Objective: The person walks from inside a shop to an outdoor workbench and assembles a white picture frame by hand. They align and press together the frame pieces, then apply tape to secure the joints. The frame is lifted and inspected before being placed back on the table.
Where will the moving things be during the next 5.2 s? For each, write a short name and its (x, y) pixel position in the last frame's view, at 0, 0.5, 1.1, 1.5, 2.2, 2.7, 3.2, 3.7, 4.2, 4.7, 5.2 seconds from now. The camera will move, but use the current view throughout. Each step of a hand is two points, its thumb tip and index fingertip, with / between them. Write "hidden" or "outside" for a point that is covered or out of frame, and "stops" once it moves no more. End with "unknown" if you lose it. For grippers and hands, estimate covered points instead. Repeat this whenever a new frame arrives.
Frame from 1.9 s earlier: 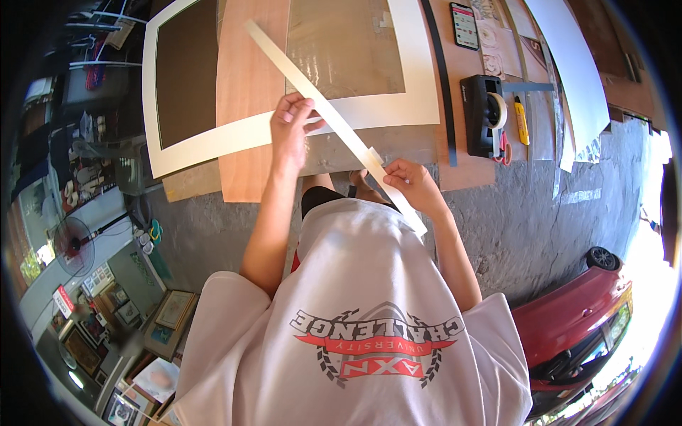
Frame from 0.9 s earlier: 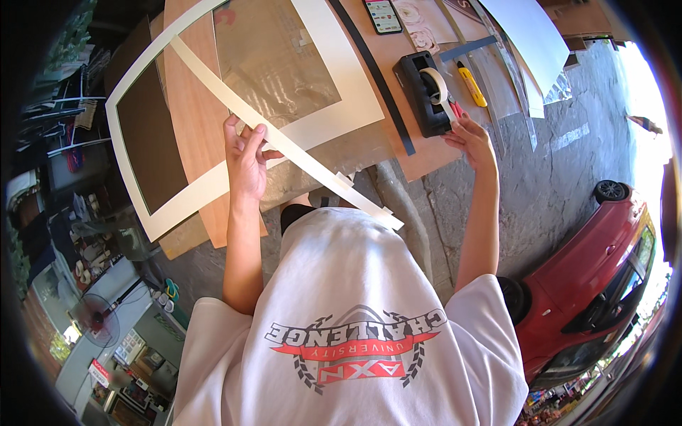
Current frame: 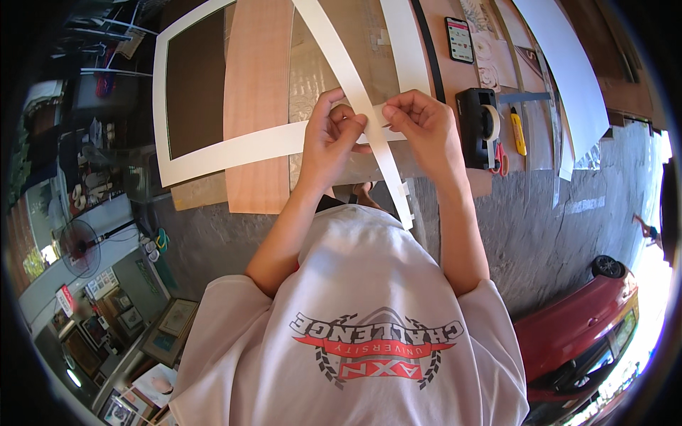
long black-and-white mat strip: (368, 117) (361, 112) (357, 109) (333, 99) (329, 121) (337, 114) (353, 94) (345, 99) (342, 103) (345, 106) (332, 107)
small piece of masking tape: (379, 115) (369, 108) (364, 104) (382, 142) (392, 174) (400, 177) (408, 192) (392, 183) (394, 195) (392, 192) hidden
small piece of masking tape: hidden hidden hidden hidden (486, 152) (497, 183) (384, 102) (360, 103) (355, 107) (357, 105) (352, 114)
left hand: (363, 117)/(354, 91) (360, 115)/(349, 90) (359, 117)/(347, 94) (297, 68)/(295, 59) (299, 76)/(297, 71) (318, 80)/(319, 64) (353, 102)/(341, 69) (345, 103)/(332, 70) (342, 106)/(330, 75) (344, 111)/(333, 80) (334, 121)/(326, 94)
right hand: (385, 110)/(386, 109) (371, 103)/(375, 104) (366, 114)/(383, 112) (391, 186)/(397, 188) (492, 155)/(488, 156) (505, 186)/(507, 184) (397, 99)/(395, 93) (366, 98)/(368, 101) (362, 101)/(364, 104) (358, 105)/(365, 104) (352, 129)/(374, 114)

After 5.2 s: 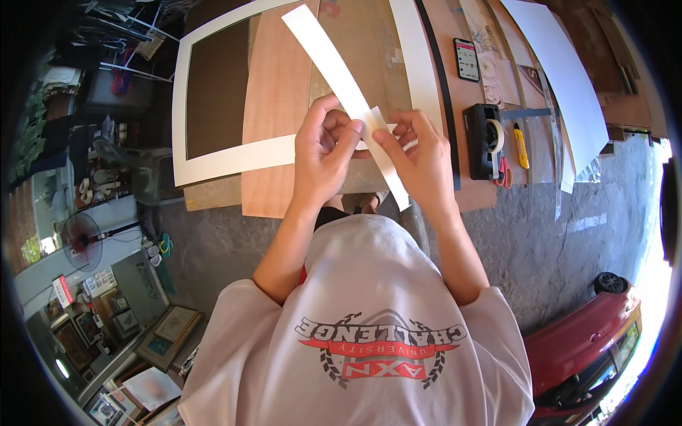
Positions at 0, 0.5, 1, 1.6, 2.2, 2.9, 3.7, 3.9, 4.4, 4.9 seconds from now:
long black-and-white mat strip: (357, 111) (293, 134) (159, 179) (219, 124) (237, 133) (224, 126) (233, 109) (237, 110) (260, 115) (265, 122)
small piece of masking tape: hidden hidden hidden hidden hidden (233, 127) (241, 112) (245, 113) (263, 119) (270, 126)
small piece of masking tape: (374, 118) (307, 131) (171, 176) (197, 163) (195, 156) (193, 150) (206, 122) (208, 121) (220, 131) (226, 143)
left hand: (360, 123)/(353, 98) (281, 141)/(276, 125) (123, 229)/(133, 208) (146, 199)/(166, 192) (182, 157)/(195, 164) (175, 156)/(184, 156) (188, 121)/(204, 114) (190, 118)/(205, 113) (204, 128)/(208, 129) (212, 142)/(215, 142)
right hand: (374, 131)/(394, 120) (366, 199)/(371, 182) (230, 235)/(239, 232) (241, 117)/(222, 97) (253, 135)/(251, 116) (235, 179)/(250, 182) (229, 178)/(239, 185) (232, 176)/(242, 183) (240, 195)/(246, 203) (247, 172)/(255, 181)

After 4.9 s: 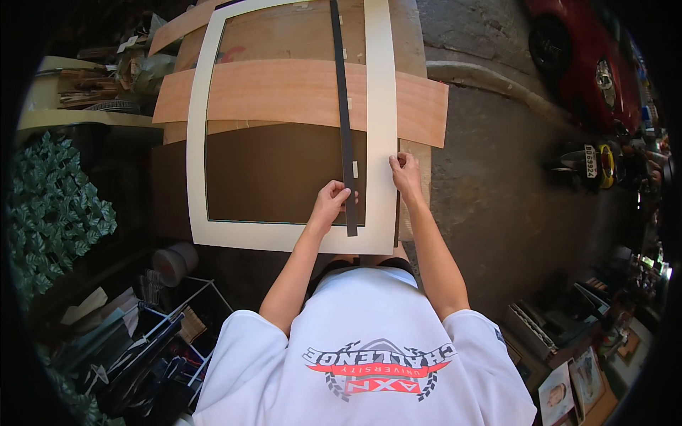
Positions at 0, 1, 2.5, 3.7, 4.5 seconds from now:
long black-and-white mat strip: (344, 111) (348, 104) (366, 133) (375, 137) (371, 149)
white picture mat frame: (382, 111) (380, 108) (383, 133) (389, 134) (387, 150)
small piece of masking tape: (351, 103) (356, 89) hidden hidden hidden
small piece of masking tape: (355, 169) (350, 152) hidden hidden hidden
left hand: (349, 189)/(349, 187) (341, 172)/(341, 166) (368, 201)/(373, 204) (372, 211)/(372, 217) (370, 220)/(371, 221)
right hand: (391, 157)/(399, 156) (390, 157)/(395, 141) (379, 245)/(386, 229) (390, 258)/(399, 239) (387, 255)/(385, 248)

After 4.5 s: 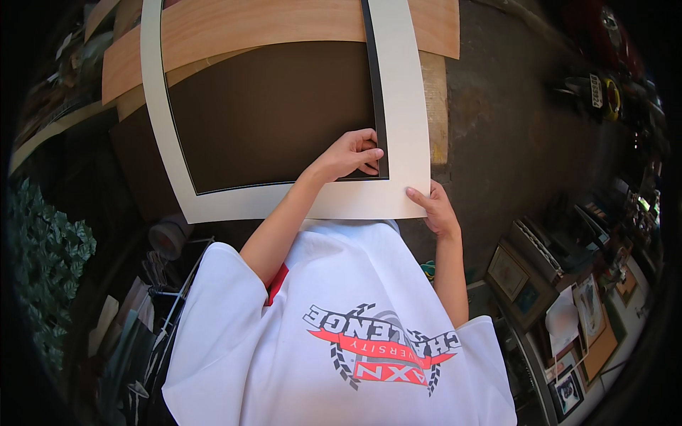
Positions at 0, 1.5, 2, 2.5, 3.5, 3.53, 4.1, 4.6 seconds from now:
long black-and-white mat strip: (374, 64) (379, 78) (379, 81) (381, 82) stops
white picture mat frame: (401, 64) (403, 78) (403, 80) (404, 82) stops

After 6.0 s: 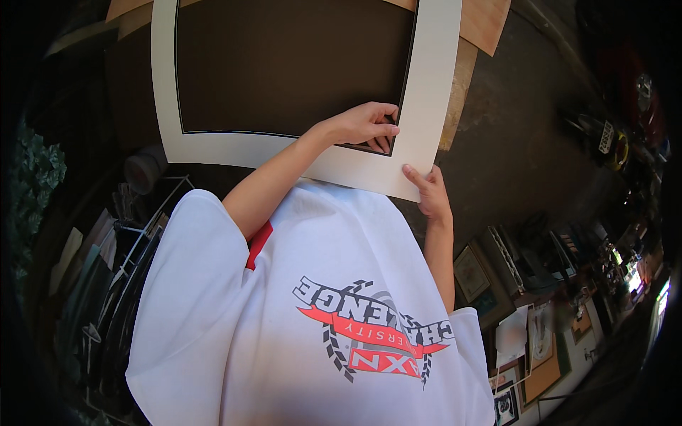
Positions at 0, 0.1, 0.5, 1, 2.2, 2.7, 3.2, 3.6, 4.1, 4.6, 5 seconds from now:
long black-and-white mat strip: (410, 48) (411, 47) (410, 47) outside (410, 36) (412, 23) stops
white picture mat frame: (435, 51) (435, 50) (434, 49) (438, 2) (433, 40) (436, 26) stops
right hand: (406, 166)/(405, 162) (405, 166)/(403, 162) (405, 168)/(400, 163) (402, 167)/(397, 162) (403, 164)/(398, 162) (412, 123)/(408, 120) (417, 106)/(414, 102) (421, 81)/(419, 78) (418, 83)/(412, 80) (417, 74)/(410, 71) (420, 67)/(410, 65)

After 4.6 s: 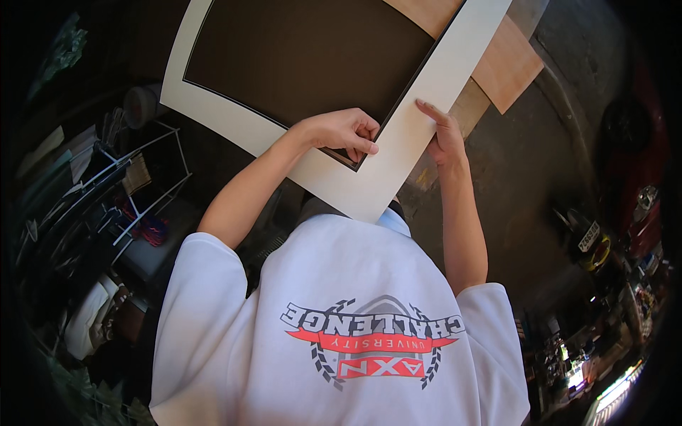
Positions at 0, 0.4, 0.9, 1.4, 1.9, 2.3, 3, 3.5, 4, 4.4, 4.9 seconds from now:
left hand: (379, 153)/(369, 152) (374, 157)/(364, 155) (364, 152)/(356, 151) (415, 79)/(408, 81) (410, 81)/(403, 82) (412, 75)/(407, 77) (423, 65)/(418, 67) stops
right hand: (418, 104)/(413, 100) (424, 98)/(416, 95) (440, 72)/(438, 67) (439, 81)/(432, 80) (532, 26)/(527, 30) (518, 14)/(513, 17) (513, 10)/(512, 13) stops

